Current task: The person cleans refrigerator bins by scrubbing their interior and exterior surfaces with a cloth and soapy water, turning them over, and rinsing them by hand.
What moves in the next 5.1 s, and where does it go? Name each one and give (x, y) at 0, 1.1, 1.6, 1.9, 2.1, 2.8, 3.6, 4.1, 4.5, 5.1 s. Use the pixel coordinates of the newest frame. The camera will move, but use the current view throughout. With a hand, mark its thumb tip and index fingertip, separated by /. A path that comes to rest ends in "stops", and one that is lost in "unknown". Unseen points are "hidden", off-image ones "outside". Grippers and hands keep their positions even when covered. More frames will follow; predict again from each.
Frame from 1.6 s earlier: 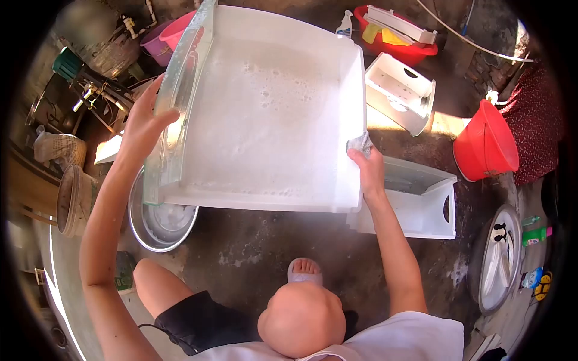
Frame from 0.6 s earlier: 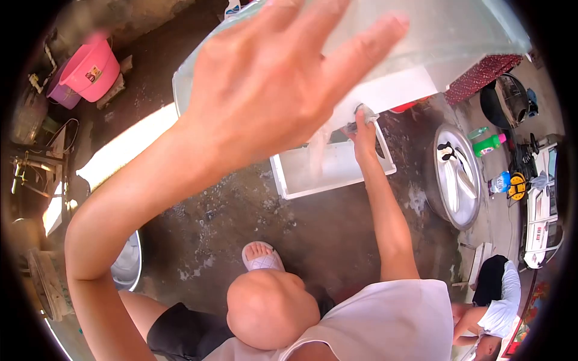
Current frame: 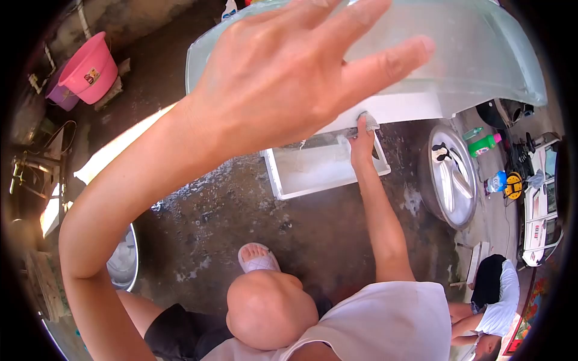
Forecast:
large white refrigerator drawer with clear green front: (388, 68) (160, 164) (142, 175) (127, 182) (124, 164) (147, 139) (155, 156) (159, 152) (154, 162) (146, 167)
grey mesh scrubbing cloth: (367, 122) hidden (132, 92) (121, 147) (119, 205) (139, 148) (166, 99) (170, 93) (141, 141) (182, 60)
left hand: (333, 42)/(413, 25) (163, 222)/(167, 206) (111, 169)/(125, 166) (110, 153)/(125, 155) (112, 144)/(126, 147) (126, 123)/(134, 130) (129, 118)/(145, 128) (128, 118)/(147, 130) (117, 140)/(134, 147) (121, 175)/(128, 178)
right hand: (365, 116)/(358, 115) (115, 66)/(124, 82) (124, 80)/(128, 72) (104, 125)/(106, 106) (136, 221)/(124, 205) (120, 207)/(111, 205) (167, 94)/(165, 89) (170, 90)/(172, 87) (141, 164)/(141, 145) (181, 57)/(180, 64)

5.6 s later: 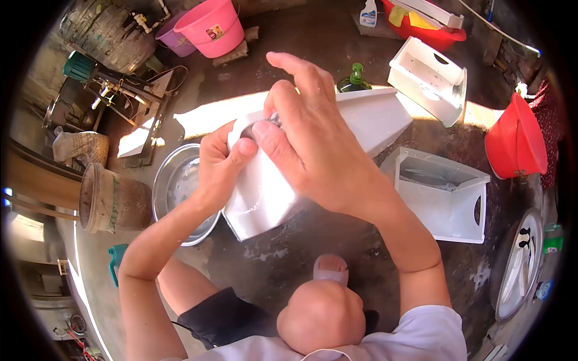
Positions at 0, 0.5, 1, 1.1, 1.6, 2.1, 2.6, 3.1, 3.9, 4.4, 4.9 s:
large white refrigerator drawer with clear green front: (294, 162) (294, 170) (296, 155) (299, 165) (296, 159) (301, 153) (273, 171) (264, 173) (255, 156) (244, 163) (248, 154)
grey mesh scrubbing cloth: (269, 122) hidden hidden hidden (352, 80) (336, 61) (252, 131) (354, 104) (379, 134) (250, 126) (243, 115)
left hand: (247, 140)/(260, 132) (207, 182)/(210, 202) (207, 173)/(223, 186) (204, 189)/(219, 201) (234, 182)/(230, 175) (294, 110)/(291, 126) (195, 175)/(210, 170) (170, 196)/(189, 190) (167, 181)/(178, 180) (169, 153)/(193, 151) (179, 118)/(199, 117)
right hand: (263, 129)/(275, 109) (319, 131)/(317, 101) (213, 220)/(206, 179) (242, 189)/(232, 158) (343, 81)/(343, 79) (324, 68)/(332, 46) (256, 139)/(247, 98) (359, 108)/(353, 88) (385, 134)/(385, 136) (238, 136)/(236, 116) (233, 132)/(244, 87)

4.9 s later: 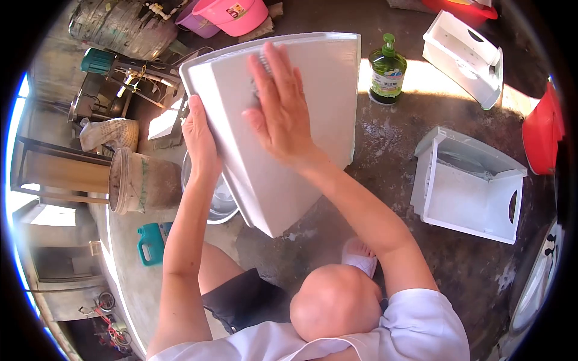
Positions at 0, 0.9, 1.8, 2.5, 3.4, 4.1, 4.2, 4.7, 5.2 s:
large white refrigerator drawer with clear green front: (271, 131) (274, 125) (272, 120) (276, 124) (267, 134) (308, 126) (308, 122) (284, 95) (300, 114)
grey mesh scrubbing cloth: (257, 88) (295, 66) (308, 118) (293, 182) (255, 109) (260, 45) (264, 65) (285, 180) (282, 69)
left hand: (193, 98)/(216, 95) (193, 79)/(214, 83) (195, 74)/(211, 79) (202, 63)/(214, 70) (192, 71)/(204, 74) (246, 33)/(268, 29) (242, 30)/(264, 25) (222, 43)/(241, 41) (230, 43)/(255, 41)
right hand: (246, 108)/(255, 58) (288, 95)/(306, 60) (292, 146)/(299, 126) (289, 197)/(294, 159) (260, 122)/(266, 88) (271, 31)/outside (257, 29)/(249, 3) (289, 175)/(278, 169) (246, 34)/(247, 19)

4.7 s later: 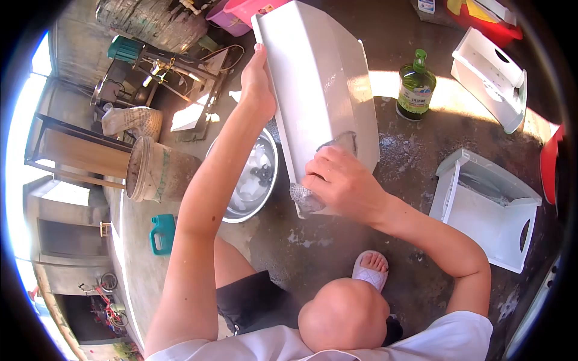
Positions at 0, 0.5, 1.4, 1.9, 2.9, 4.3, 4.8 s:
large white refrigerator drawer with clear green front: (316, 104) (335, 123) (328, 109) (314, 137) (316, 134) (315, 130) (345, 126)
grey mesh scrubbing cloth: (312, 190) (317, 77) (340, 159) (335, 174) (329, 194) (417, 81) (312, 46)
left hand: (258, 45)/(277, 44) (267, 46)/(292, 46) (281, 44)/(291, 50) (240, 63)/(250, 64) (225, 76)/(238, 73) (232, 144)/(225, 137) (240, 84)/(262, 84)
right hand: (316, 185)/(306, 178) (284, 38)/(285, 23) (296, 183)/(297, 180) (330, 237)/(332, 236) (334, 195)/(333, 187) (421, 74)/(417, 69) (260, 123)/(286, 56)

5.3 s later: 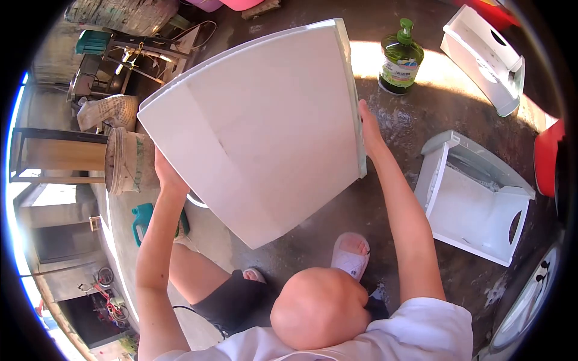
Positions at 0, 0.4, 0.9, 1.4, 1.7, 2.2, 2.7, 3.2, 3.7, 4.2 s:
large white refrigerator drawer with clear green front: (262, 126) (289, 148) (281, 150) (282, 157) stops
grey mesh scrubbing cloth: (312, 86) (333, 113) (346, 131) (331, 82) (336, 70) (406, 49) (291, 114) (308, 99) (307, 126) (326, 91)
left hand: (164, 137)/(176, 124) (211, 129)/(220, 126) (217, 126)/(224, 130) (200, 97)/(215, 91) (334, 60)/(343, 60) (398, 38)/(408, 40) (283, 119)/(300, 100) (312, 111)/(315, 89) (308, 143)/(317, 122) (317, 110)/(332, 96)
right hand: (360, 101)/(350, 105) (365, 111)/(363, 127) (340, 127)/(340, 115) (324, 66)/(318, 68) (363, 21)/(360, 33) (393, 14)/(393, 27) (366, 35)/(366, 35) (330, 106)/(330, 111) (333, 110)/(333, 116) (333, 108)/(334, 116)

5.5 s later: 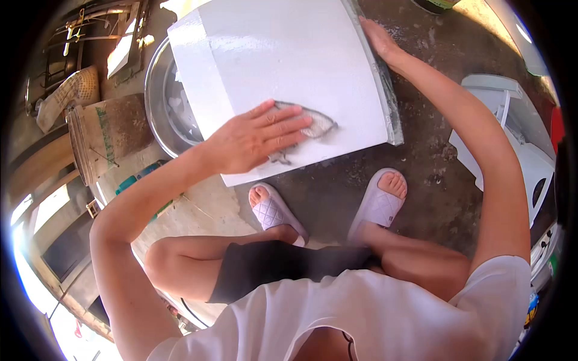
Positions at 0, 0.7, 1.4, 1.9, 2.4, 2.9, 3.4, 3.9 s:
grey mesh scrubbing cloth: (305, 125) (261, 169) (235, 97) (281, 113) outside (174, 18) (195, 137) (279, 128)
left hand: (270, 154)/(303, 133) (232, 190)/(254, 180) (219, 128)/(239, 105) (264, 153)/(281, 128) outside (175, 19)/(173, 16) (224, 162)/(201, 131) (253, 161)/(274, 133)
right hand: (358, 19)/(353, 24) (361, 19)/(356, 22) (363, 19)/(356, 22) (361, 20)/(362, 25) (357, 25)/(360, 31) stops

